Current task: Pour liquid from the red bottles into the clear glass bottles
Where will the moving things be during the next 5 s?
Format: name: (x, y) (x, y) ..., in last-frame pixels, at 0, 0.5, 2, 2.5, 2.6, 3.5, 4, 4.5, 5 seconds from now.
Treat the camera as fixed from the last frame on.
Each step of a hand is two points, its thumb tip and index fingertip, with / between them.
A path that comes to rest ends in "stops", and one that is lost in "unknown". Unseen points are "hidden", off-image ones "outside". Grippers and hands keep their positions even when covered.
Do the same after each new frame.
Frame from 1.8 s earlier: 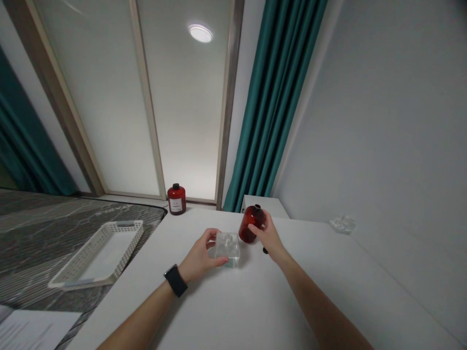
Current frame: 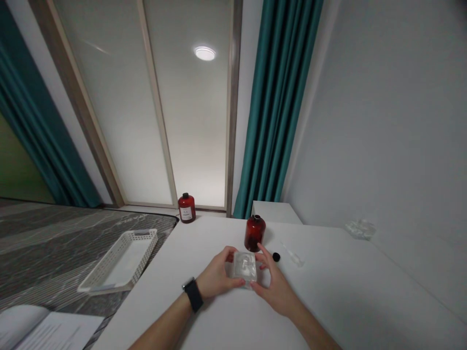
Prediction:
translucent white spray pump with tube: (293, 257) (293, 257) (293, 257) (293, 257) (293, 257) (293, 253) (295, 243) (279, 250) (273, 254)
left hand: (244, 284)/(240, 257) (242, 285)/(239, 257) (237, 275)/(239, 256) (234, 276)/(239, 255) stops
right hand: (254, 283)/(258, 245) (254, 284)/(258, 246) (265, 275)/(259, 253) (287, 256)/(286, 251) (290, 255)/(291, 250) (294, 257)/(297, 255) (299, 244)/(299, 248) (284, 252)/(284, 254) (284, 251)/(283, 252)

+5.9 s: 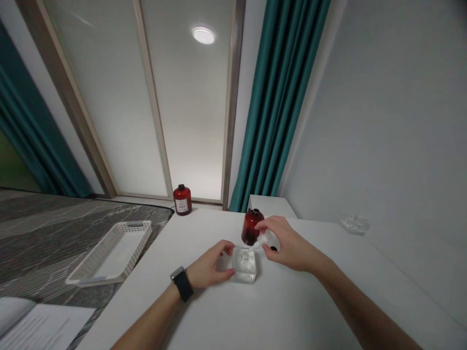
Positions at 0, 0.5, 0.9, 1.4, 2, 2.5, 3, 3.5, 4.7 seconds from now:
translucent white spray pump with tube: (262, 240) (247, 247) (244, 250) (244, 251) (246, 254) stops
left hand: (232, 271)/(236, 251) (232, 272)/(236, 252) (233, 273)/(236, 252) (233, 273)/(236, 251) (232, 272)/(236, 251) (233, 273)/(237, 252) (233, 272)/(237, 249) (240, 270)/(249, 248) (235, 259)/(249, 247)
right hand: (267, 246)/(256, 235) (249, 254)/(237, 244) (247, 258)/(238, 249) (246, 261)/(236, 248) (247, 262)/(247, 236) (244, 258)/(248, 232) (244, 261)/(250, 234) (248, 262)/(251, 234) (244, 260)/(249, 235)

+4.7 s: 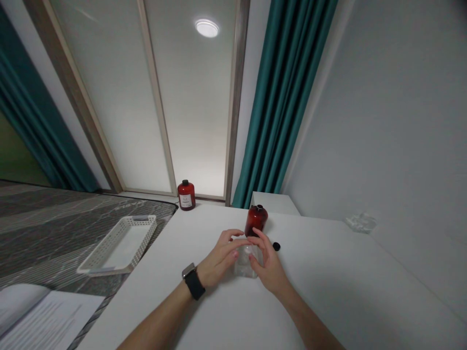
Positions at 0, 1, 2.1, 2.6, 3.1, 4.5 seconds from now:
left hand: (239, 253)/(253, 242) (242, 256)/(254, 243) (244, 270)/(243, 233) (242, 270)/(243, 231) (244, 271)/(241, 232) (248, 260)/(244, 251)
right hand: (248, 255)/(252, 230) (248, 254)/(251, 232) (249, 254)/(254, 230) (248, 255)/(255, 225) (248, 255)/(256, 224) (248, 276)/(252, 231)

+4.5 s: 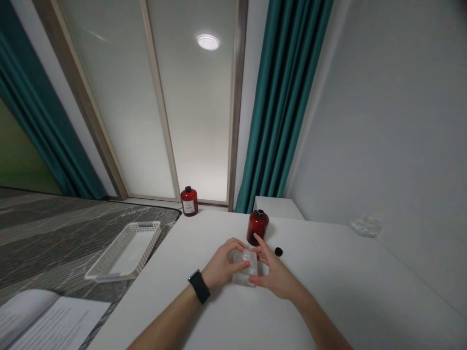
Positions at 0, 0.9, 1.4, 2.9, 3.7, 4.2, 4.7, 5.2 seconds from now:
red bottle with white label: (258, 227) (258, 227) (258, 227) (258, 228) (244, 236) stops
square clear glass bottle: (245, 268) (245, 265) (246, 266) (250, 277) stops
translucent white spray pump with tube: (246, 257) (245, 257) (246, 259) (250, 270) stops
black screw cap: (279, 252) (279, 252) (279, 252) (273, 248) (272, 241) (251, 217) (246, 219) (245, 220)
left hand: (250, 265)/(245, 256) (237, 281)/(243, 250) (237, 279)/(242, 253) (263, 226)/(256, 210) (248, 237)/(241, 219) stops
right hand: (250, 281)/(254, 236) (251, 279)/(249, 247) (278, 248)/(276, 241) (271, 250)/(268, 249) (272, 239)/(273, 241) (255, 222)/(255, 221) (250, 223)/(247, 222) (249, 223)/(246, 224)

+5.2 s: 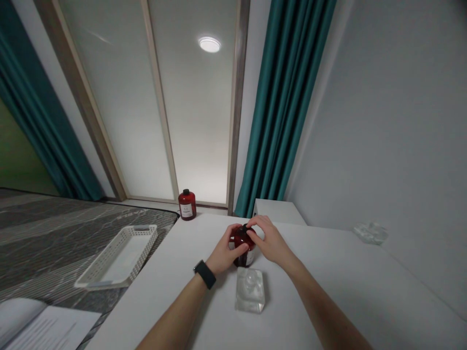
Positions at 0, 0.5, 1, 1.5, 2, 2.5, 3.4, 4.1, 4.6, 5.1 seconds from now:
right hand: (250, 231)/(246, 231) (252, 232)/(251, 231) (250, 232)/(248, 229) (250, 232)/(249, 230) (249, 231)/(251, 231) (252, 231)/(248, 228) (254, 229)/(248, 217) (250, 233)/(243, 220) (251, 235)/(244, 224) (248, 233)/(243, 225)

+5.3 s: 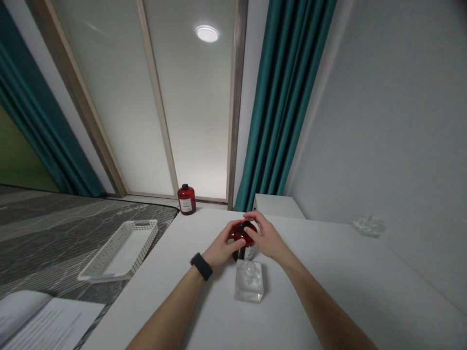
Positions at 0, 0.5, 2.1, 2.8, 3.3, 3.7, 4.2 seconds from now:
red bottle with white label: (244, 241) (244, 243) (242, 237) (211, 212) (205, 206) stops
black screw cap: (247, 225) (247, 227) (244, 220) (212, 198) (206, 194) stops
left hand: (245, 240)/(246, 222) (245, 241)/(247, 223) (234, 230)/(235, 226) (199, 237)/(204, 235) (201, 241)/(204, 238) stops
right hand: (248, 229)/(243, 217) (248, 230)/(242, 216) (243, 240)/(246, 221) (210, 213)/(214, 196) (202, 212)/(211, 190) (203, 219)/(207, 199) (202, 221)/(205, 201)

